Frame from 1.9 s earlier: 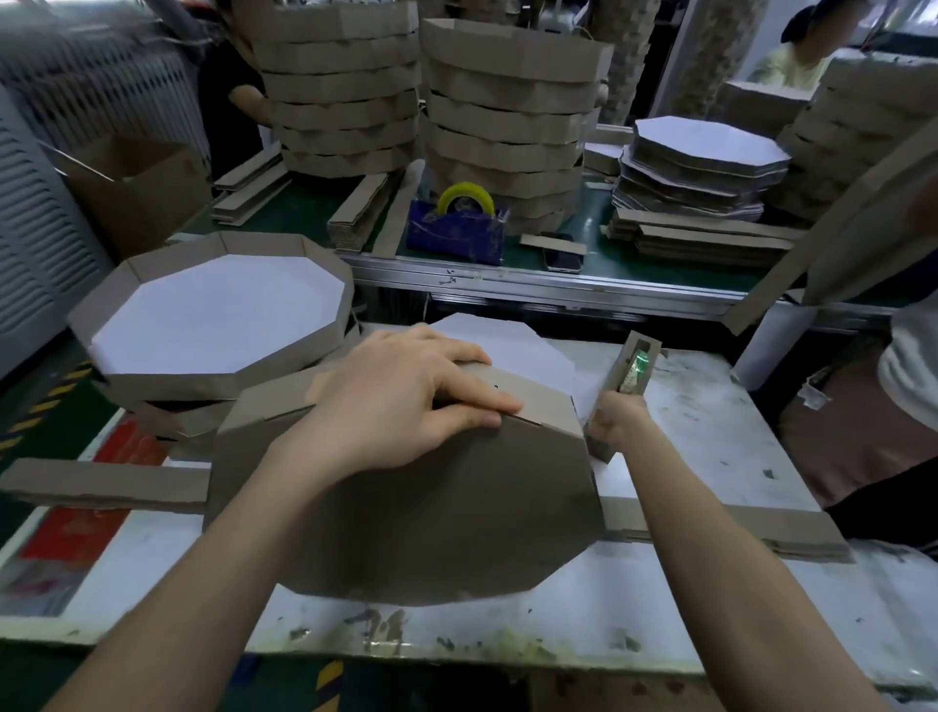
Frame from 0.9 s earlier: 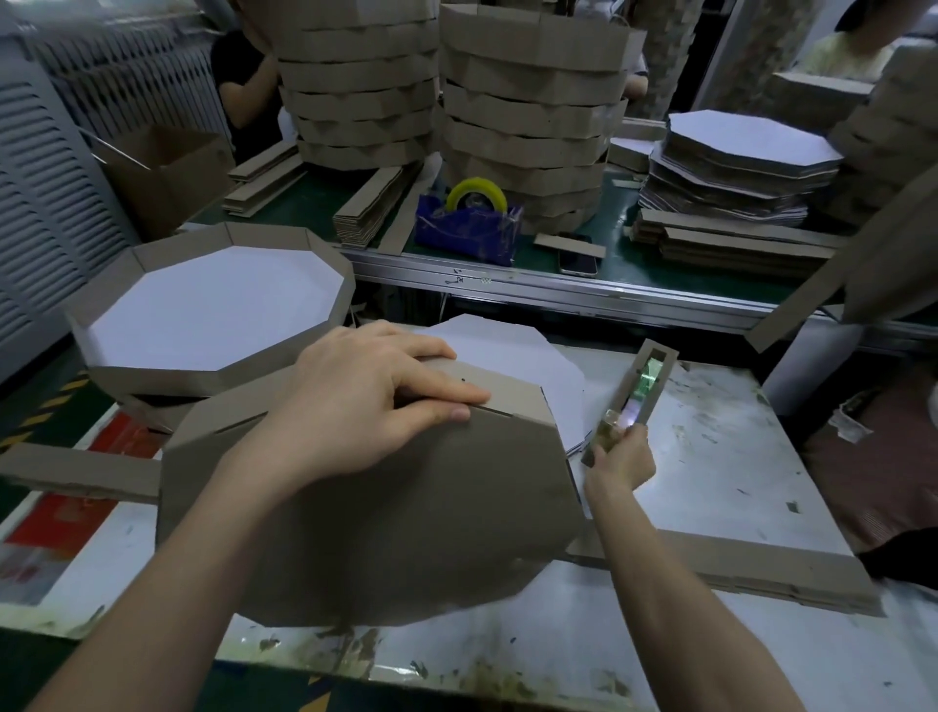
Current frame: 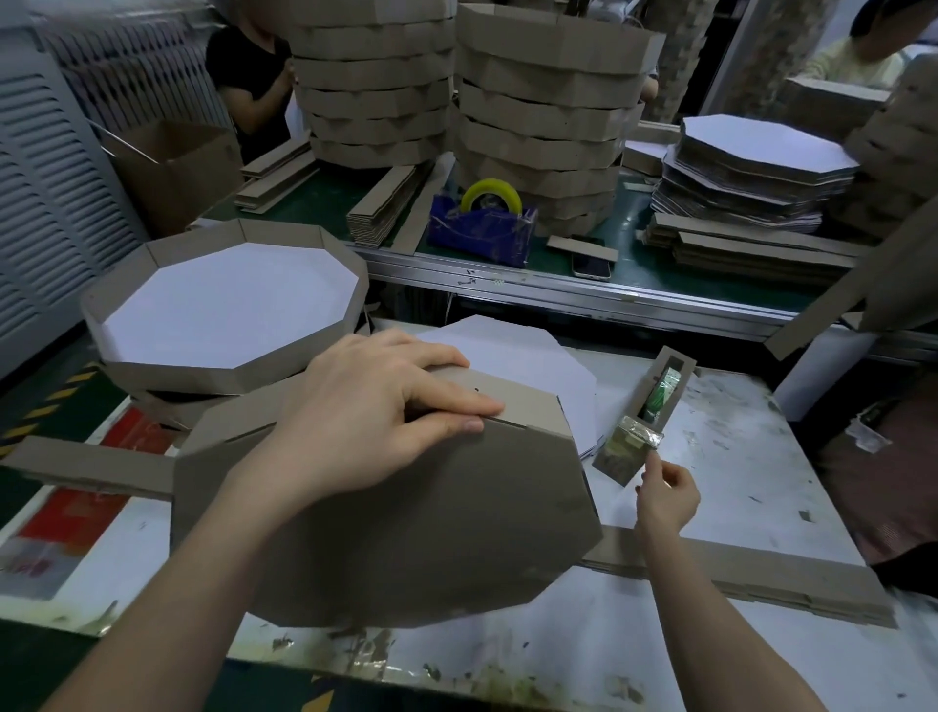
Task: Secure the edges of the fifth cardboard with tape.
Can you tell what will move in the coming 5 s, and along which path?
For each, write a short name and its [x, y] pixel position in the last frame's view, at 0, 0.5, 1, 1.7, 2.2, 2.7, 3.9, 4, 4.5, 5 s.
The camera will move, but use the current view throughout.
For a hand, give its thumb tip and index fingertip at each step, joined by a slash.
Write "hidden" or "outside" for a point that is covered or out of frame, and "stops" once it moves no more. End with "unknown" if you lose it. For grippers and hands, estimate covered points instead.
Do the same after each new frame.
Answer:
octagonal brown cardboard tray: [387, 496] [314, 509] [232, 532] [220, 566] [230, 561] [229, 555] [287, 527] [297, 525] [344, 511] [343, 509]
left hand: [483, 415]/[508, 401] [385, 429]/[418, 403] [283, 433]/[320, 406] [289, 461]/[309, 364] [292, 455]/[338, 405] [334, 443]/[366, 400] [396, 449]/[408, 364] [399, 453]/[420, 362] [420, 444]/[438, 368] [435, 429]/[437, 355]
right hand: [653, 457]/[646, 467] [560, 340]/[556, 346] [367, 309]/[342, 308] [344, 479]/[296, 492] [349, 484]/[297, 508] [349, 481]/[314, 502] [601, 398]/[604, 387] [613, 410]/[625, 410] [623, 429]/[638, 430] [652, 406]/[641, 406]

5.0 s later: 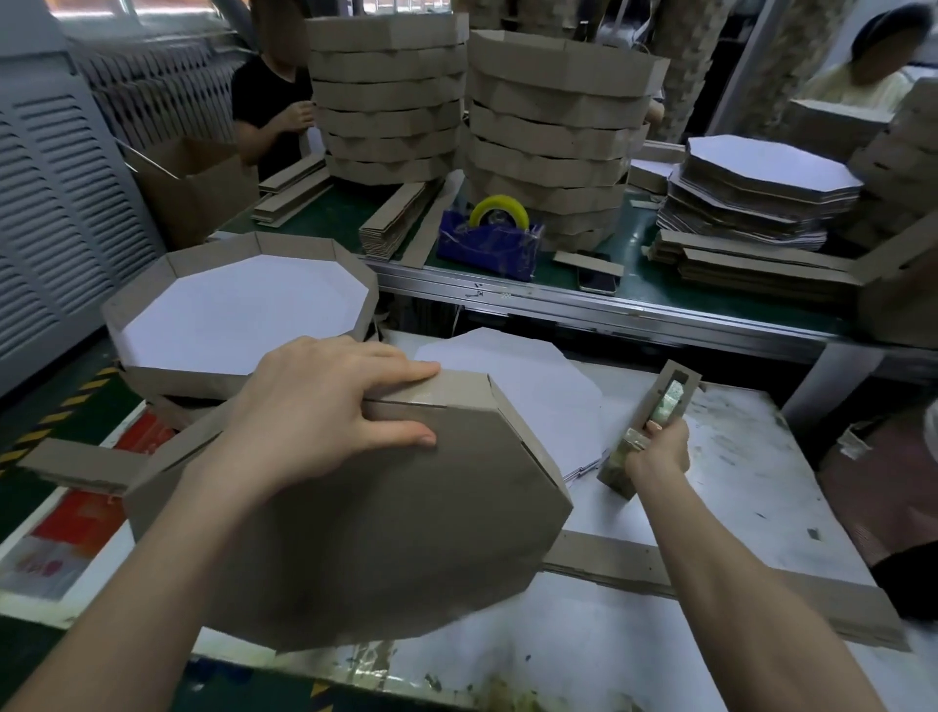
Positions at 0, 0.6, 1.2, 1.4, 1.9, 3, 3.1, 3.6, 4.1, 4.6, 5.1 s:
octagonal brown cardboard tray: [352, 508] [353, 507] [313, 527] [285, 547] [243, 552] [275, 555] [276, 552] [279, 549] [295, 549] [327, 532] [344, 529]
left hand: [442, 431]/[445, 361] [451, 433]/[453, 362] [365, 471]/[385, 350] [372, 503]/[382, 360] [363, 509]/[290, 288] [356, 515]/[393, 393] [358, 519]/[391, 389] [356, 522]/[383, 393] [369, 508]/[417, 418] [418, 477]/[455, 397] [454, 465]/[482, 387]
right hand: [657, 418]/[646, 418] [624, 467]/[625, 478] [519, 362]/[510, 357] [454, 338]/[488, 270] [384, 362]/[358, 336] [402, 415]/[415, 434] [388, 420]/[411, 452] [381, 426]/[430, 467] [426, 427]/[423, 458] [468, 393]/[465, 430] [627, 445]/[643, 445]

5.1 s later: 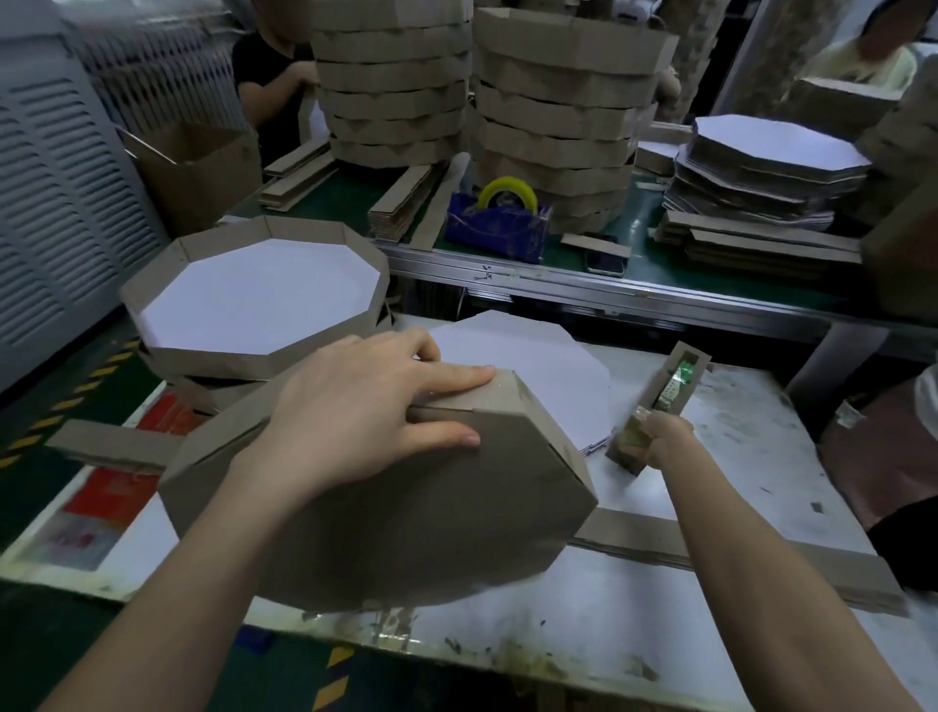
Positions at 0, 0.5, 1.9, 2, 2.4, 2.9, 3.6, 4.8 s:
octagonal brown cardboard tray: [381, 490] [372, 487] [366, 471] [363, 470] [358, 458] [360, 467] [348, 480] [368, 466]
left hand: [485, 429]/[505, 358] [460, 416]/[475, 348] [459, 399]/[475, 336] [453, 400]/[469, 337] [439, 387]/[456, 330] [464, 401]/[483, 335] [445, 417]/[468, 350] [480, 401]/[497, 340]
right hand: [635, 422]/[650, 422] [641, 420]/[646, 413] [653, 376]/[669, 365] [640, 406]/[660, 379] [640, 424]/[637, 397] [693, 339]/[690, 338] [665, 438]/[664, 441] [654, 441]/[649, 465]

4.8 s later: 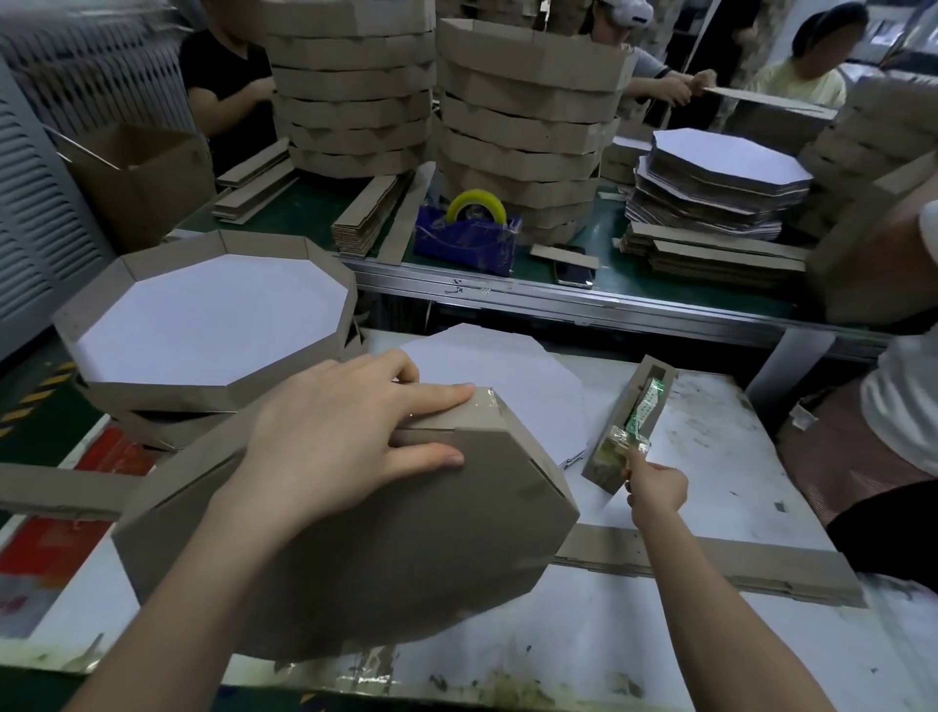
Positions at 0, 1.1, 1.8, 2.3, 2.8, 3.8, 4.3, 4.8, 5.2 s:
octagonal brown cardboard tray: [349, 521] [346, 532] [336, 528] [350, 525] [347, 526] [330, 538] [288, 558] [247, 570] [332, 481]
left hand: [469, 445]/[480, 372] [487, 466]/[504, 386] [461, 455]/[476, 374] [473, 453]/[485, 373] [467, 455]/[478, 374] [452, 467]/[472, 385] [408, 485]/[435, 393] [352, 468]/[405, 389] [415, 386]/[430, 347]
right hand: [631, 454]/[627, 479] [609, 485]/[609, 481] [619, 436]/[619, 437] [624, 437]/[619, 429] [628, 443]/[623, 434] [612, 449]/[601, 444] [606, 405]/[586, 402] [533, 329]/[532, 332] [481, 211]/[484, 198]

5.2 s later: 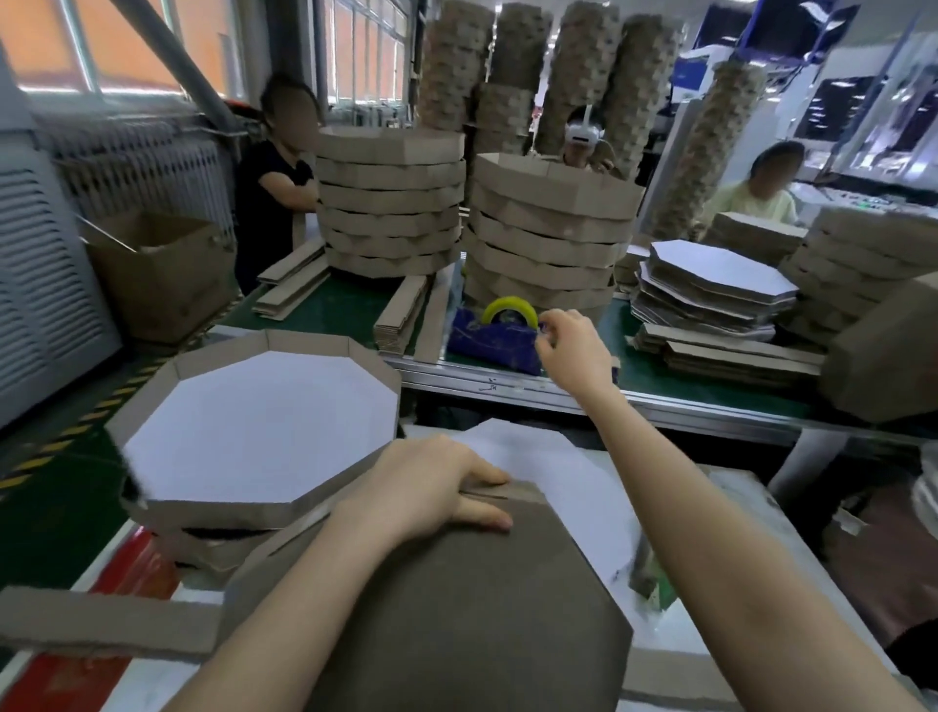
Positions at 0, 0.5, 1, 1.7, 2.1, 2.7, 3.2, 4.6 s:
octagonal brown cardboard tray: [432, 624] [445, 504] [444, 525] [455, 554] [446, 649] [464, 647] outside outside
blue tape dispenser with yellow roll: [500, 339] [500, 339] [498, 334] [518, 330] [550, 472] [553, 491] [527, 552] [527, 552]
left hand: [517, 518]/[516, 470] [513, 471]/[515, 441] [511, 468]/[508, 444] [517, 491]/[514, 455] [536, 586]/[538, 510] [543, 586]/[533, 514] [538, 644]/[533, 543] [464, 709]/[481, 583]
right hand: [541, 331]/[541, 318] [500, 322]/[522, 283] [500, 341]/[512, 302] [514, 341]/[532, 301] [576, 463]/[538, 432] [558, 470]/[524, 422] [540, 538]/[558, 551] [556, 561]/[564, 580]

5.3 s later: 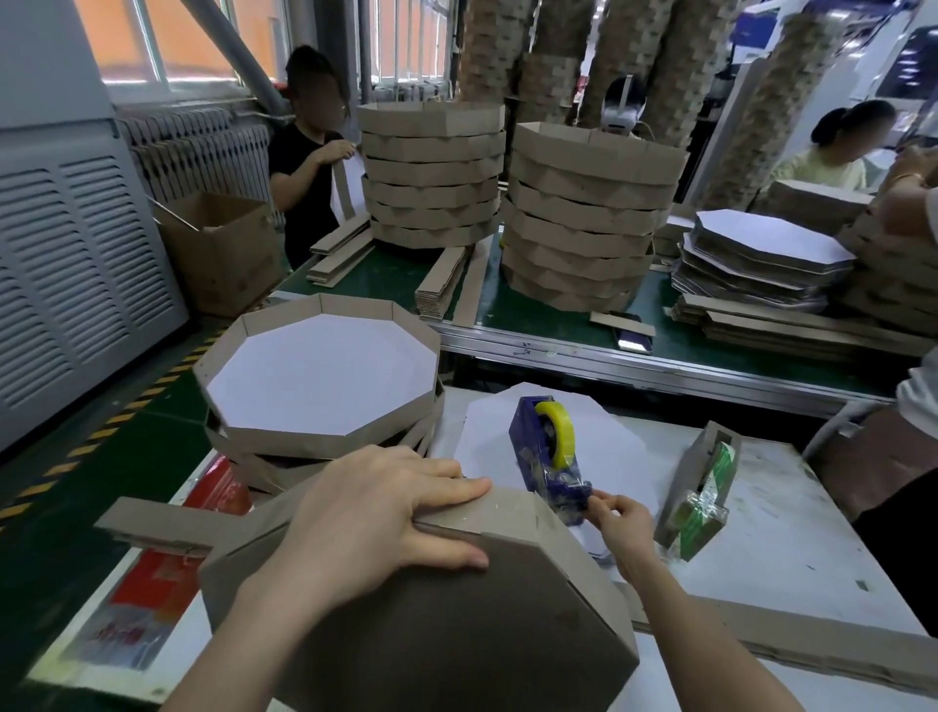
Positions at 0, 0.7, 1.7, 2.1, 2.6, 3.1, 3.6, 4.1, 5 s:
octagonal brown cardboard tray: [421, 609] [421, 607] [424, 608] [426, 596] [423, 597] [388, 633] [390, 651] [397, 637] [393, 636]
left hand: [498, 555]/[497, 479] [501, 544]/[502, 472] [507, 550]/[505, 471] [504, 534]/[502, 469] [505, 531]/[504, 465] [488, 612]/[485, 448] [473, 496]/[474, 502] [462, 463]/[448, 489] [527, 602]/[490, 491]
right hand: [592, 502]/[590, 517] [583, 501]/[585, 522] [579, 493]/[586, 515] [582, 502]/[596, 523] [585, 463]/[590, 490] [521, 413]/[517, 439] [496, 486]/[497, 510] [485, 475]/[476, 455] [537, 514]/[564, 546]

